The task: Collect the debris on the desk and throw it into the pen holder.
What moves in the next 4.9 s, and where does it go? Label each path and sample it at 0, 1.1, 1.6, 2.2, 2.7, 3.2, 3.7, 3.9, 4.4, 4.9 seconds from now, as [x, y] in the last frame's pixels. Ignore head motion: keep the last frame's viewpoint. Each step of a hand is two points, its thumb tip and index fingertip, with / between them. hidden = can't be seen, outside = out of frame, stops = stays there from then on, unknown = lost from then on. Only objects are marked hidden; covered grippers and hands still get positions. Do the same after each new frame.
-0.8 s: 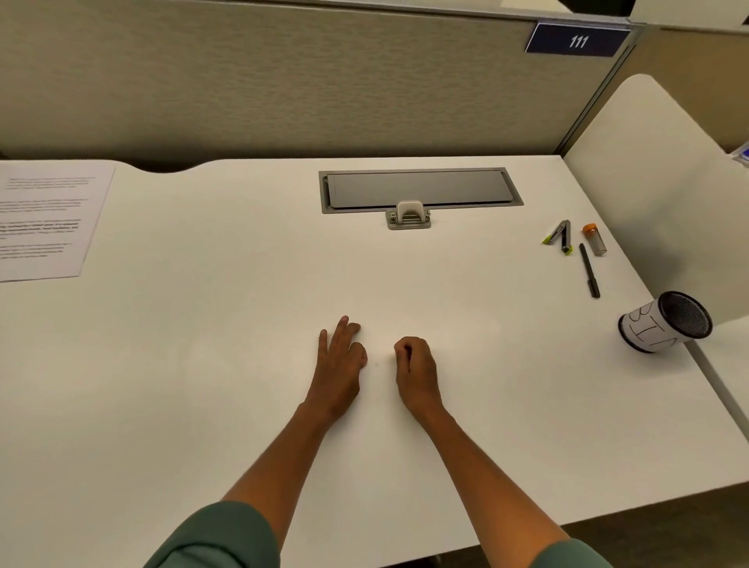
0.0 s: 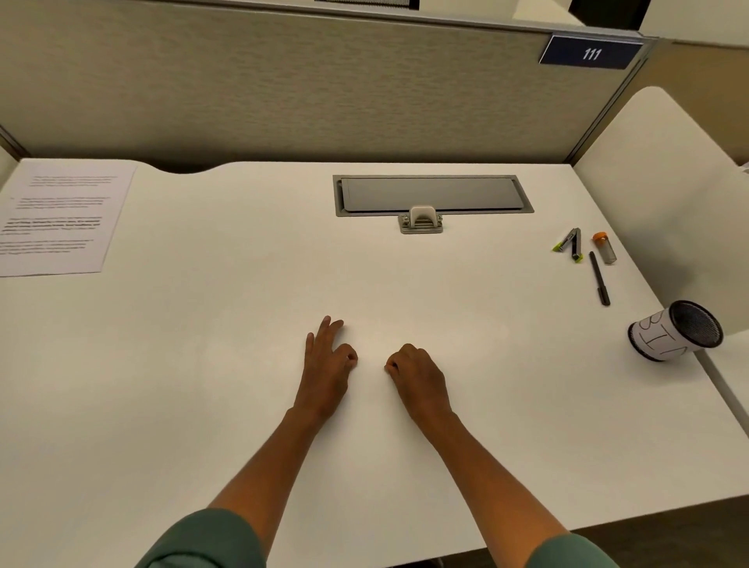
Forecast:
tiny debris bits: [385, 367] [398, 353] [395, 352] hidden hidden hidden hidden hidden hidden hidden
tiny debris bits: hidden [347, 349] [347, 349] [347, 349] [327, 340] hidden hidden hidden hidden hidden
left hand: [346, 358]/[350, 363] [326, 357]/[341, 356] [338, 349]/[341, 352] [324, 344]/[330, 338] [323, 341]/[329, 334] [430, 320]/[434, 315] [601, 314]/[607, 310] [660, 313]/[664, 308] [705, 305]/[708, 307] [697, 301]/[704, 305]
right hand: [392, 365]/[394, 369] [409, 349]/[405, 353] [400, 356]/[399, 357] [404, 350]/[399, 357] [407, 343]/[401, 348] [474, 317]/[470, 318] [642, 315]/[640, 312] [700, 317]/[698, 314] [725, 311]/[726, 311] [731, 321]/[720, 310]

